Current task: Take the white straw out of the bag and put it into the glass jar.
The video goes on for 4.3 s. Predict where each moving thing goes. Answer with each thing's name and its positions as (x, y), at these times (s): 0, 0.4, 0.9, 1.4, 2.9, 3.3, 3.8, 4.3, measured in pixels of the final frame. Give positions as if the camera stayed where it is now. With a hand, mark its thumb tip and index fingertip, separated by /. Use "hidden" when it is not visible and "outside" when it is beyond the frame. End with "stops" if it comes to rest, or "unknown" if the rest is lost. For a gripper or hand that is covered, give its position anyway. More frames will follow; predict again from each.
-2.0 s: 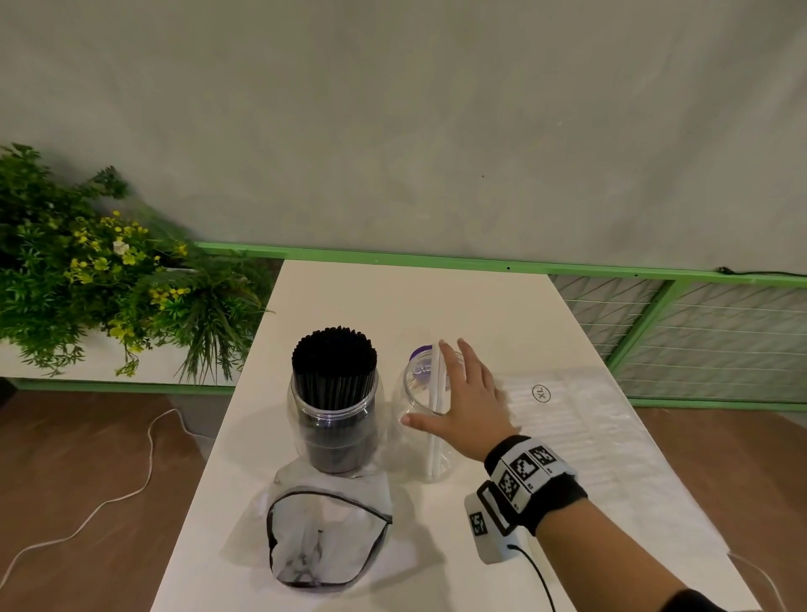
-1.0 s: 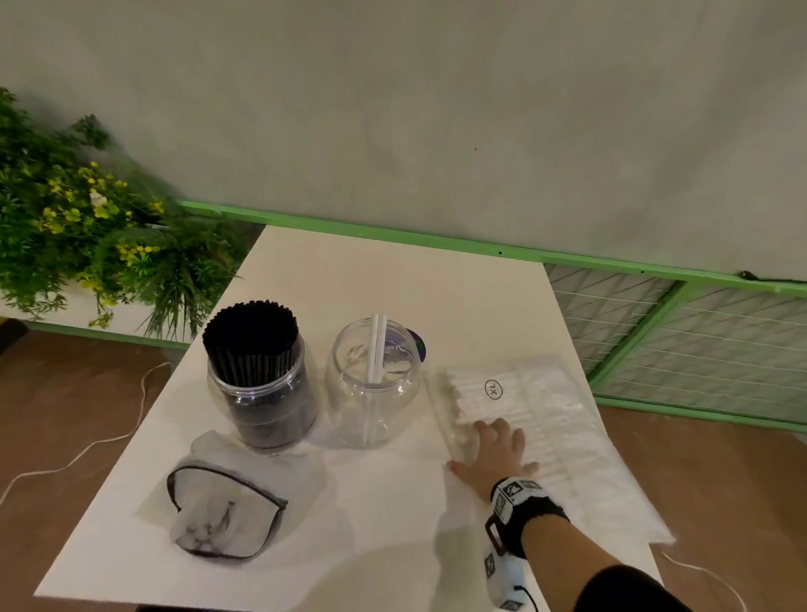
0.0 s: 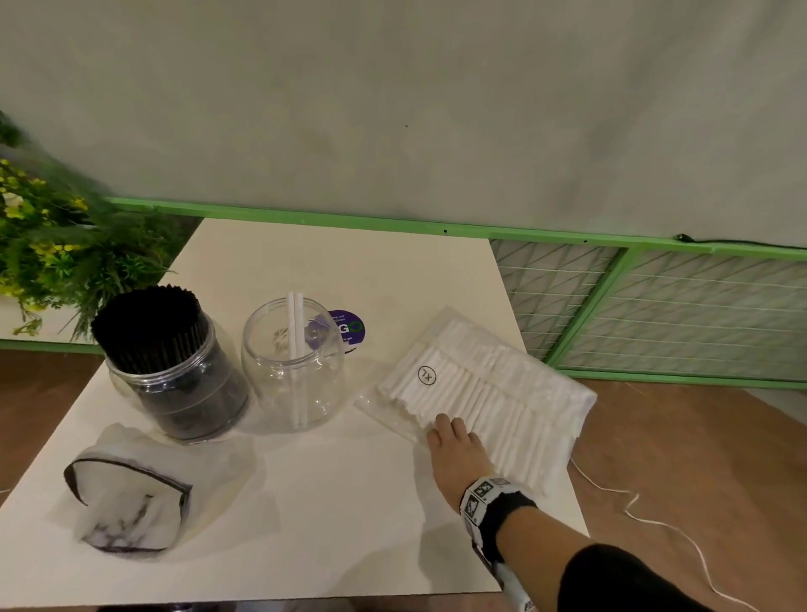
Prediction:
clear plastic zip bag: hidden hidden hidden hidden (412, 402) (408, 409) (366, 403) (369, 400)

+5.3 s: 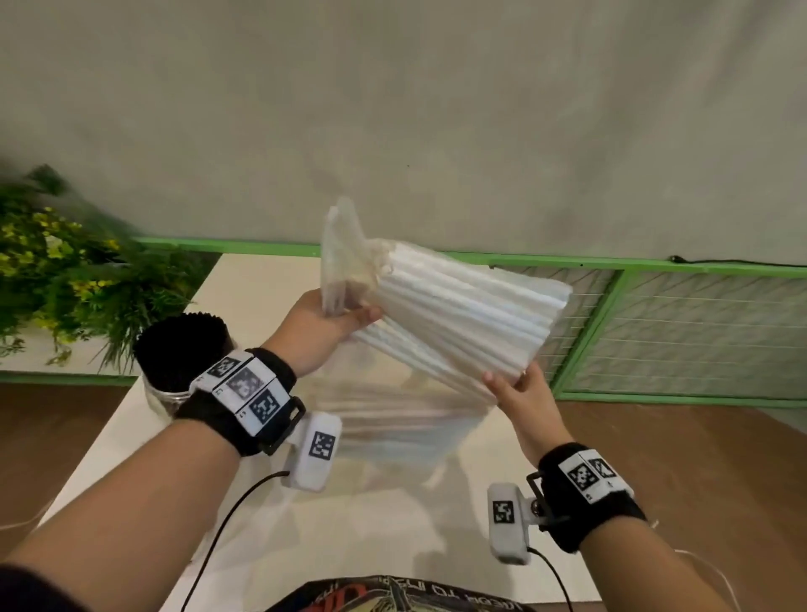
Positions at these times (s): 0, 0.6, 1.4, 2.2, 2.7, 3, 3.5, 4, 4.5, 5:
clear plastic zip bag: (422, 353) (406, 378) (415, 406) (420, 398) (411, 392) (408, 398) (393, 394) (394, 389) (408, 387) (410, 381)
bundle of white wrapped straws: (435, 341) (412, 357) (419, 386) (413, 446) (407, 444) (403, 451) (383, 450) (385, 435) (393, 440) (397, 427)
left hand: (382, 306)/(378, 302) (339, 364)/(341, 348) (369, 390)/(364, 356) (333, 338)/(352, 320) (318, 327)/(340, 347) (315, 356)/(318, 356) (327, 349)/(333, 343) (276, 384)/(272, 369) (341, 384)/(342, 375) (325, 453)/(299, 392)
right hand: (481, 371)/(502, 348) (468, 361)/(484, 338) (489, 360)/(495, 340) (528, 320)/(509, 315) (524, 314)/(511, 319) (521, 317)/(515, 322) (410, 356)/(440, 290) (400, 366)/(408, 362) (400, 349)/(399, 358) (421, 345)/(422, 355)

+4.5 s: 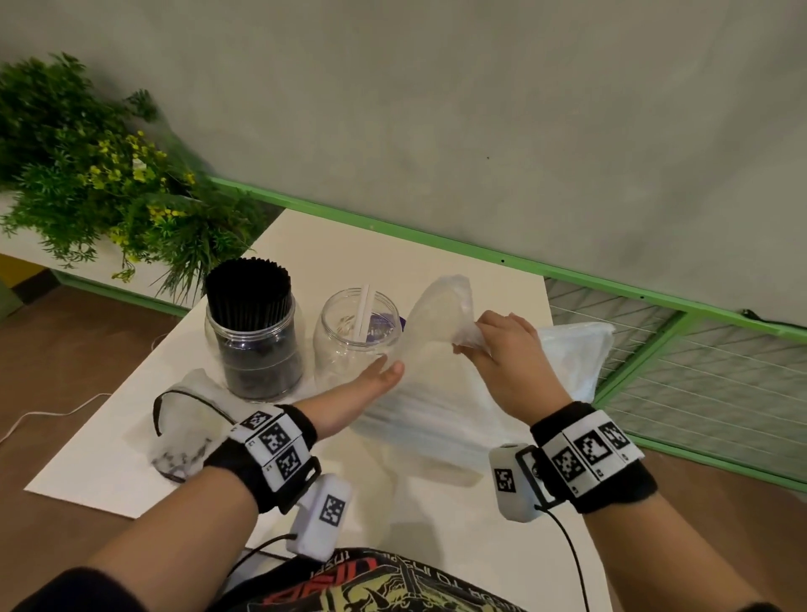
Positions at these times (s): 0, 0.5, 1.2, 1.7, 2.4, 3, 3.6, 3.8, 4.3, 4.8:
clear plastic zip bag: (460, 379) (464, 374) (461, 353) (440, 366) (439, 378) (439, 379) (445, 383) (435, 388) (412, 402) (417, 408)
bundle of white wrapped straws: (435, 427) (441, 415) (402, 381) (379, 386) (380, 391) (390, 384) (398, 380) (393, 376) (384, 380) (387, 383)
left hand: (401, 360)/(392, 351) (365, 421)/(347, 358) (328, 339)/(318, 344) (298, 345)/(296, 345) (341, 348)/(322, 315) (338, 349)/(354, 343) (410, 345)/(391, 291) (421, 389)/(397, 309) (412, 390)/(400, 330) (401, 384)/(403, 379)
right hand: (461, 339)/(457, 349) (483, 340)/(481, 351) (541, 316)/(525, 313) (515, 352)/(510, 343) (509, 373)/(501, 365) (501, 377)/(493, 369) (488, 375)/(470, 379) (460, 373)/(456, 373) (408, 394)/(409, 395) (416, 407)/(423, 388)

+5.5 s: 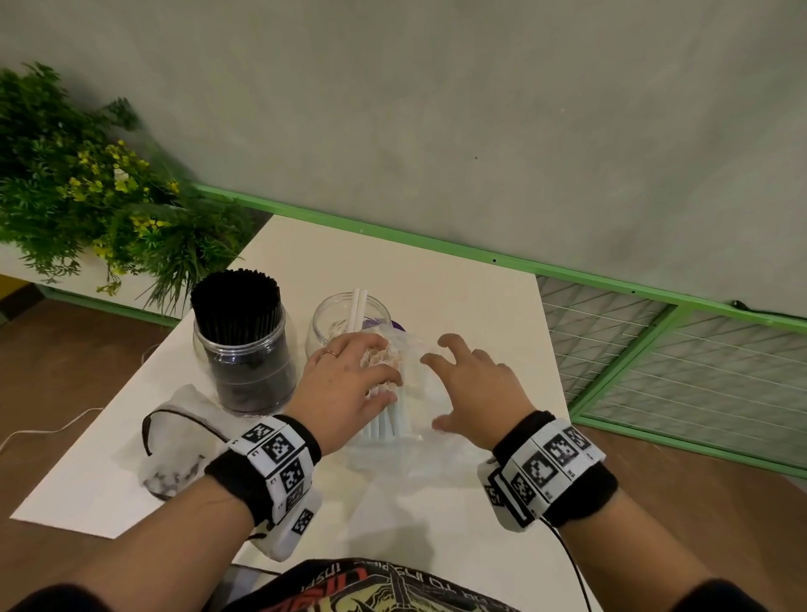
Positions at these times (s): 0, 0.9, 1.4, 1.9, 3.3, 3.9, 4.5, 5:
clear plastic zip bag: (410, 423) (378, 447) (367, 452) (365, 456) (373, 452) (373, 469) (378, 479) (381, 482)
bundle of white wrapped straws: (382, 397) (379, 398) (367, 407) (367, 410) (389, 392) (390, 401) (393, 406) (396, 409)
left hand: (394, 396)/(396, 391) (384, 355)/(377, 326) (378, 362)/(378, 357) (371, 368)/(374, 355) (371, 422)/(362, 388) (365, 440)/(339, 389) (367, 447)/(342, 410) (378, 469)/(350, 385)
right hand: (432, 421)/(425, 357) (358, 446)/(404, 356) (355, 445)/(393, 357) (362, 453)/(395, 374) (375, 442)/(393, 395) (379, 455)/(394, 425) (387, 466)/(407, 416) (382, 463)/(401, 426)

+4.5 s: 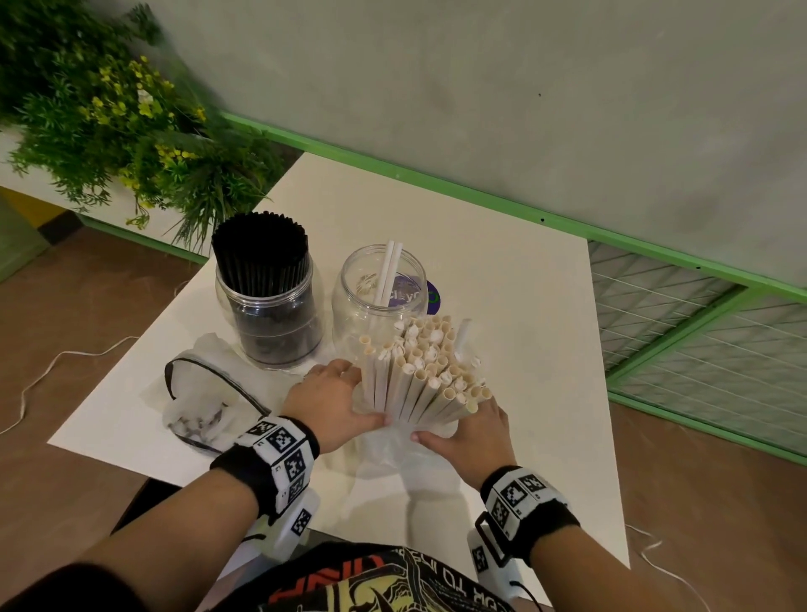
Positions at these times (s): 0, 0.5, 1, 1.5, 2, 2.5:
clear plastic zip bag: (401, 448) (404, 453) (401, 461) (386, 455) (180, 411) (239, 461)
bundle of white wrapped straws: (422, 375) (425, 378) (427, 377) (401, 329) (184, 265) (253, 353)
left hand: (393, 416)/(367, 373) (402, 441)/(378, 349) (416, 447)/(400, 371) (390, 417)/(378, 340) (161, 369)/(173, 297) (225, 427)/(237, 371)
right hand: (411, 437)/(436, 386) (406, 433)/(428, 395) (398, 434)/(421, 379) (379, 422)/(390, 364) (171, 380)/(207, 294) (233, 430)/(256, 380)

